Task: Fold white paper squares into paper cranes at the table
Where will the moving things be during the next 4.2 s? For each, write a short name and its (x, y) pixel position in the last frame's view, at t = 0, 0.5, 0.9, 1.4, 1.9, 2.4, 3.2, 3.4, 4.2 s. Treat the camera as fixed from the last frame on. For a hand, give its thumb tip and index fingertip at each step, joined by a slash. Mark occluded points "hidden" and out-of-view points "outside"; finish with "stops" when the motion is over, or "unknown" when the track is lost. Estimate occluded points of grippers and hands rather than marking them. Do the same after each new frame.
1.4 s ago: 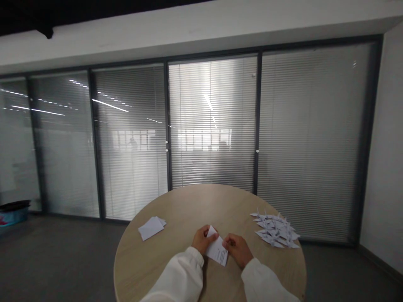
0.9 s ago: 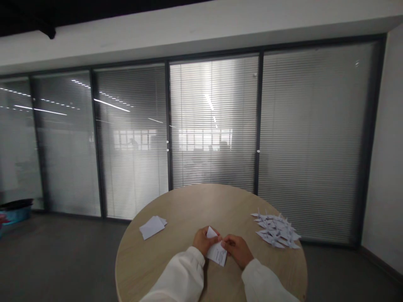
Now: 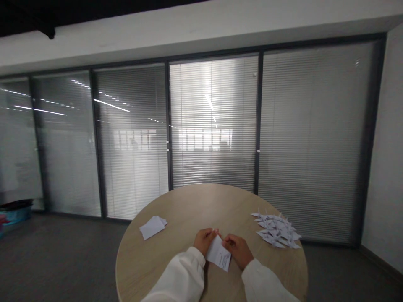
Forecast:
folded white paper with printed text: (219, 253) (221, 254) (222, 255) (220, 252) (219, 247) (220, 244) (223, 252) (218, 240) (217, 238)
left hand: (219, 231)/(219, 240) (220, 231)/(223, 237) (221, 233)/(223, 238) (220, 233)/(219, 238) (215, 226)/(217, 235) (212, 225)/(216, 232) (225, 243)/(224, 251) (218, 233)/(219, 239) (219, 234)/(222, 240)
right hand: (223, 242)/(224, 247) (223, 240)/(223, 245) (224, 239)/(226, 246) (224, 240)/(225, 246) (225, 239)/(226, 245) (228, 235)/(228, 239) (226, 236)/(225, 229) (229, 242)/(221, 234) (224, 239)/(224, 241)

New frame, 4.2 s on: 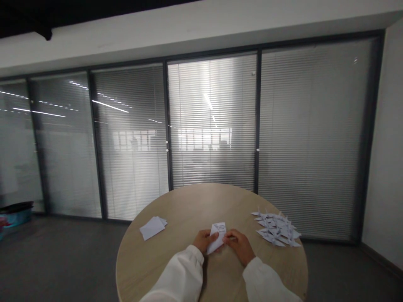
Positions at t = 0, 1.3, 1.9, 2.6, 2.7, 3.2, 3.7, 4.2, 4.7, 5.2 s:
folded white paper with printed text: (217, 237) (220, 240) (224, 235) (228, 232) (230, 231) (232, 228) (231, 229) (231, 228) (231, 229) (228, 232)
left hand: (219, 233)/(223, 239) (223, 239)/(227, 244) (225, 246)/(224, 247) (221, 234)/(221, 242) (221, 233)/(221, 240) (219, 230)/(217, 236) (223, 235)/(220, 237) (221, 232)/(219, 238) (220, 230)/(220, 238) (224, 241)/(225, 246)
right hand: (224, 238)/(224, 239) (225, 238)/(230, 231) (228, 233)/(232, 222) (233, 229)/(234, 222) (235, 228)/(235, 222) (238, 226)/(239, 221) (238, 226)/(239, 221) (234, 228)/(237, 219) (233, 230)/(236, 220) (229, 233)/(233, 221)

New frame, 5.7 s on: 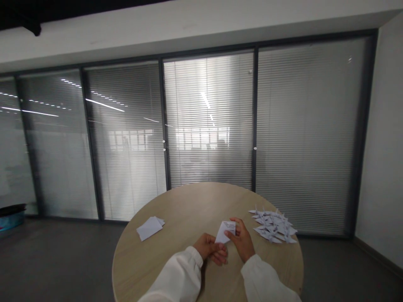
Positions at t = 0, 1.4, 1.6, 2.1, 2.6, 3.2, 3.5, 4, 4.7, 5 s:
folded white paper with printed text: (225, 232) (222, 233) (218, 227) (220, 229) (219, 228) (218, 228) (218, 227) (219, 227) (223, 224) (224, 223)
left hand: (224, 244)/(226, 251) (226, 244)/(225, 250) (224, 237)/(224, 242) (225, 239)/(224, 245) (224, 239)/(223, 243) (223, 239)/(222, 243) (223, 237)/(222, 241) (224, 239)/(223, 243) (222, 237)/(221, 242) (221, 235)/(220, 241)
right hand: (227, 232)/(231, 220) (222, 238)/(227, 220) (222, 239)/(227, 219) (224, 238)/(227, 222) (226, 234)/(228, 218) (228, 233)/(231, 219) (228, 232)/(231, 222) (225, 236)/(227, 224) (226, 233)/(229, 221) (229, 230)/(233, 220)

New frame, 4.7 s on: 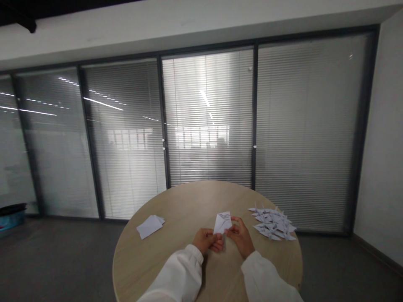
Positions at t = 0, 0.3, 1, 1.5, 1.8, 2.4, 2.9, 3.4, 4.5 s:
folded white paper with printed text: (222, 222) (224, 221) (225, 220) (225, 219) (223, 222) (219, 225) (220, 226) (216, 225) (217, 230)
left hand: (221, 235)/(221, 240) (220, 232)/(220, 238) (220, 232)/(220, 239) (219, 230)/(217, 238) (217, 227)/(219, 234) (221, 238)/(212, 213) (218, 229)/(213, 214) (211, 223)/(210, 216) (216, 231)/(215, 228)
right hand: (226, 231)/(229, 219) (229, 228)/(233, 218) (227, 228)/(231, 220) (230, 224)/(232, 222) (228, 226)/(229, 225) (224, 232)/(224, 233) (223, 232)/(223, 233) (229, 224)/(224, 229) (232, 222)/(224, 227)

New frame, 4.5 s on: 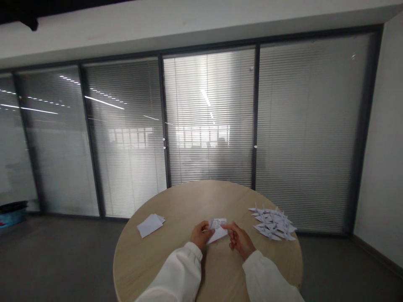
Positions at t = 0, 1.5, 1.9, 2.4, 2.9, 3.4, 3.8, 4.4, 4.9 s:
folded white paper with printed text: (217, 230) (217, 227) (221, 228) (227, 243) (225, 258) (218, 241) (219, 239) (214, 239) (213, 238)
left hand: (216, 230)/(215, 227) (213, 224)/(213, 221) (219, 234)/(219, 230) (223, 246)/(224, 232) (224, 247)/(223, 239) (217, 230)/(219, 231) (214, 225)/(216, 231) (211, 222)/(214, 229) (210, 222)/(214, 226)
right hand: (232, 221)/(224, 226) (227, 231)/(231, 226) (233, 224)/(238, 218) (231, 225)/(235, 215) (222, 235)/(223, 219) (225, 232)/(226, 222) (226, 230)/(228, 224) (222, 235)/(220, 233) (222, 240)/(217, 238)

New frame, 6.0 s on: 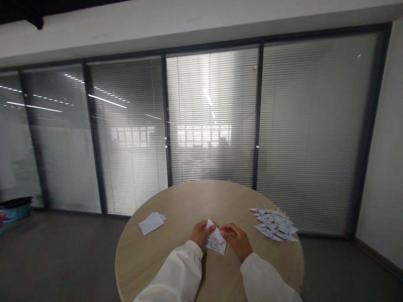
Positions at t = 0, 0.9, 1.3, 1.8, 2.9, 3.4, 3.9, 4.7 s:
left hand: (217, 226)/(216, 227) (218, 225)/(219, 228) (218, 224)/(218, 228) (217, 224)/(217, 227) (222, 232)/(217, 234) (222, 233)/(218, 235) (219, 228)/(215, 231) (220, 229)/(217, 232)
right hand: (223, 232)/(222, 229) (220, 238)/(222, 242) stops

